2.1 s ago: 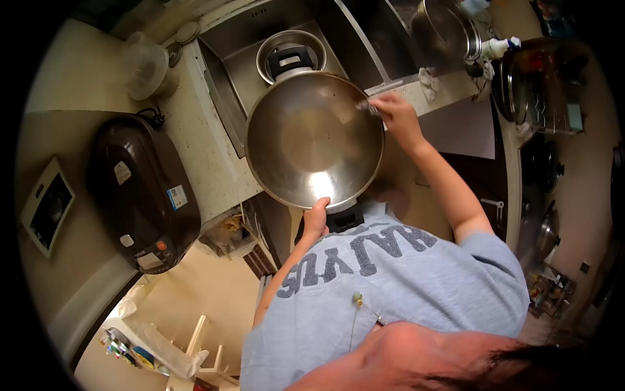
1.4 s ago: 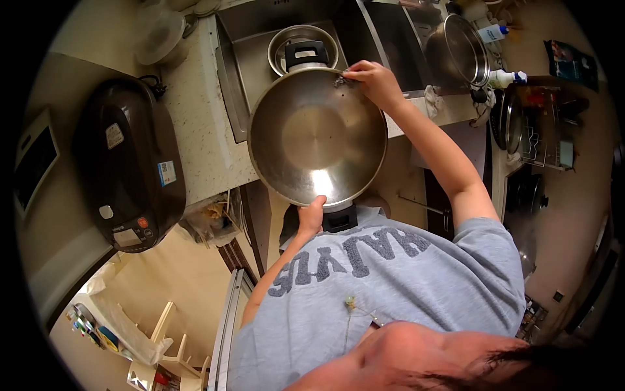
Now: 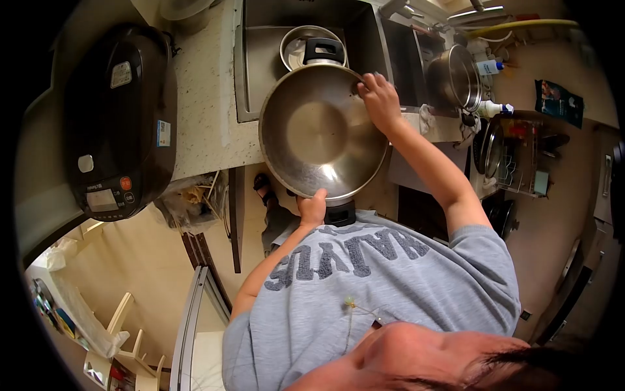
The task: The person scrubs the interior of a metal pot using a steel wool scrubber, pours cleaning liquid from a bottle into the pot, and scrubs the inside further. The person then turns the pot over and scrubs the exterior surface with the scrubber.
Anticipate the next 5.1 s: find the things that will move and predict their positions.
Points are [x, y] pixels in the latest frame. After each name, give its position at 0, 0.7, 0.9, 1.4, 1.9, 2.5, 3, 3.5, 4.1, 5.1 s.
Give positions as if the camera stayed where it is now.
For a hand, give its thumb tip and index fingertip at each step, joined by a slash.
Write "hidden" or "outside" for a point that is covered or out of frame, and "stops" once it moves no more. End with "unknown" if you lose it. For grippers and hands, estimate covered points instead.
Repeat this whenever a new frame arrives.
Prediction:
steel wool scrubber: [359, 90] [360, 89] [377, 107] [350, 84] [295, 138] [288, 164] [324, 123] [321, 156] [300, 186] [261, 127]
right hand: [364, 96]/[364, 92] [366, 95]/[365, 91] [384, 110]/[380, 106] [356, 84]/[351, 79] [301, 140]/[295, 130] [291, 159]/[292, 150] [329, 129]/[326, 124] [326, 156]/[324, 155] [304, 191]/[298, 180] [257, 129]/[263, 123]

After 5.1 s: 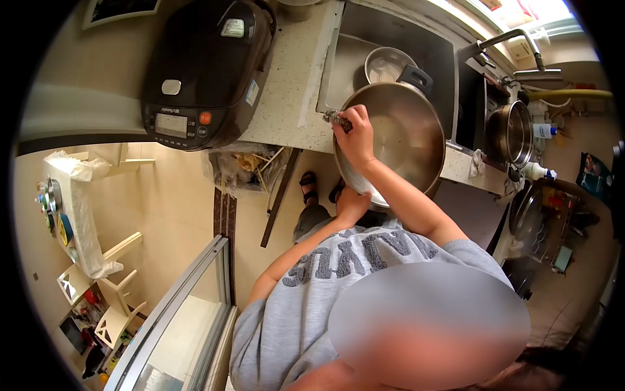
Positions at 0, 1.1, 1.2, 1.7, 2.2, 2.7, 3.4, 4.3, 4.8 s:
steel wool scrubber: [339, 120] [341, 122] [354, 98] [344, 114] [364, 93] [337, 131] [338, 123] [346, 172] [355, 151]
right hand: [335, 121]/[343, 117] [337, 123]/[342, 120] [352, 98]/[357, 98] [341, 111]/[343, 110] [365, 88]/[366, 88] [336, 127]/[339, 126] [338, 123]/[341, 124] [342, 165]/[343, 162] [358, 150]/[356, 145]

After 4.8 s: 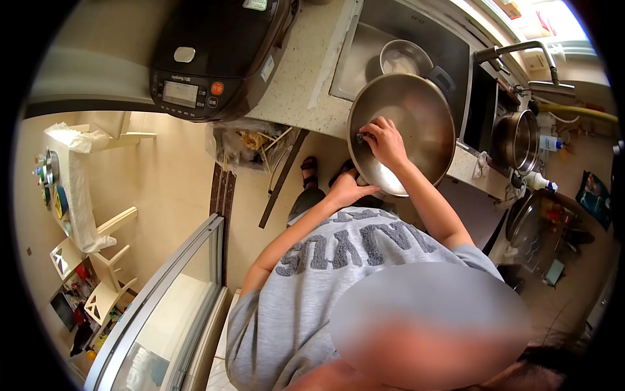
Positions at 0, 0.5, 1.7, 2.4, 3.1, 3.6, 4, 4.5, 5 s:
steel wok with black handles: [401, 134] [401, 133] [401, 134] [398, 134] [407, 112] [447, 57] [427, 53] [399, 102] [398, 123]
steel wool scrubber: [364, 137] [355, 151] [381, 75] [416, 137] [432, 138] [421, 91] [423, 93] [451, 84] [421, 122]
left hand: [376, 189]/[366, 170] [374, 188]/[363, 171] [374, 187]/[365, 172] [359, 160]/[361, 164] [378, 148]/[377, 144] [449, 94]/[447, 67] [421, 94]/[412, 71] [376, 151]/[371, 147] [363, 161]/[360, 157]
right hand: [368, 137]/[366, 131] [347, 151]/[349, 144] [379, 71]/[383, 73] [415, 146]/[413, 139] [437, 141]/[442, 134] [433, 79]/[427, 67] [433, 85]/[427, 70] [461, 83]/[462, 79] [474, 133]/[471, 130]

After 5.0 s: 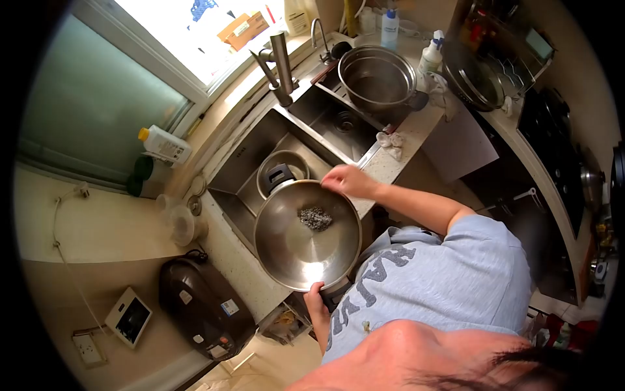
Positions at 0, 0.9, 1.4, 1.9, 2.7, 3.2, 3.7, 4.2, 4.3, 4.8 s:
white cleaner bottle with blue cap: [390, 29] [389, 34] [393, 45] [345, 142] [345, 148] [407, 24] [399, 37] [393, 41] stops
left hand: [319, 282]/[319, 278] [345, 278]/[344, 278] [341, 268]/[345, 269] [343, 266]/[346, 261] [345, 265]/[344, 259] [344, 269]/[346, 268] [346, 275]/[345, 275] [342, 264]/[345, 264] [336, 266]/[343, 265] [316, 205]/[300, 216]
right hand: [325, 185]/[324, 183] [378, 32]/[392, 24] [397, 53]/[387, 25] [340, 151]/[311, 164] [354, 172]/[319, 158] [398, 27]/[406, 15] [392, 38]/[402, 28] [374, 114]/[367, 109] [364, 196]/[357, 181] [359, 213]/[350, 200]

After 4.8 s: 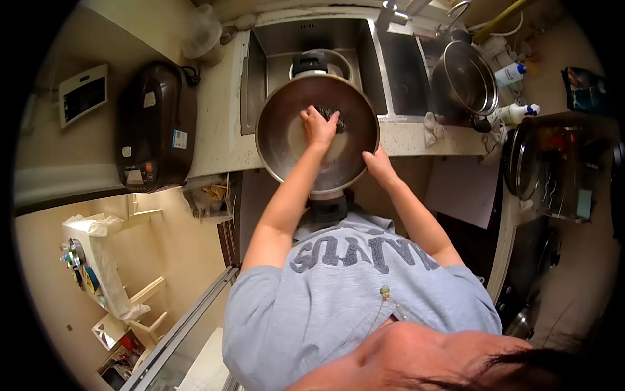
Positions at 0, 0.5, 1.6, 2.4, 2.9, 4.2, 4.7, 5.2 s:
steel wool scrubber: [329, 117] [366, 104] [360, 82] [379, 126] [374, 111] [328, 72] [341, 78] [313, 124]
left hand: [337, 113]/[315, 110] [367, 118]/[373, 109] [364, 93]/[367, 94] [376, 133]/[383, 129] [373, 120]/[376, 119] [332, 81]/[333, 81] [343, 89]/[347, 88] [307, 131]/[309, 103]

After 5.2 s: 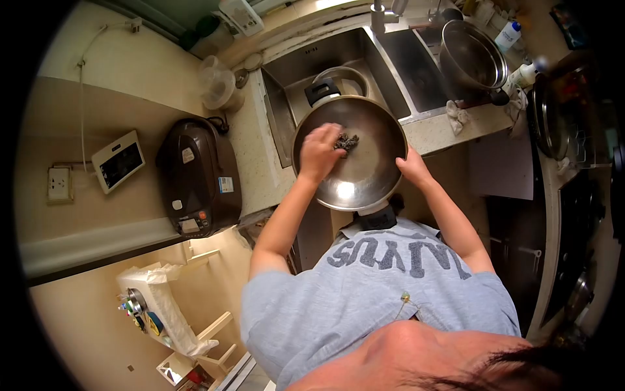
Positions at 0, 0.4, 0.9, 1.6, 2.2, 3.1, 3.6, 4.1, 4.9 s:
steel wok with black handles: [350, 152] [350, 154] [345, 152] [344, 152] [343, 152] [345, 152] [346, 160] [348, 166] [348, 166]
steel wool scrubber: [345, 144] [332, 146] [299, 116] [297, 122] [287, 148] [299, 118] [357, 144] [313, 167] [330, 143]
left hand: [341, 151]/[335, 125] [308, 173]/[304, 167] [307, 174]/[304, 167] [308, 175]/[305, 169] [308, 177]/[302, 171] [311, 178]/[306, 173] [326, 202]/[314, 193] [323, 203]/[327, 202] [322, 206]/[327, 210]
right hand: [398, 158]/[397, 142] [340, 158]/[330, 140] [300, 126]/[299, 121] [295, 136]/[295, 133] [290, 156]/[289, 155] [300, 124]/[301, 124] [362, 149]/[362, 140] [317, 170]/[318, 168] [330, 152]/[328, 153]

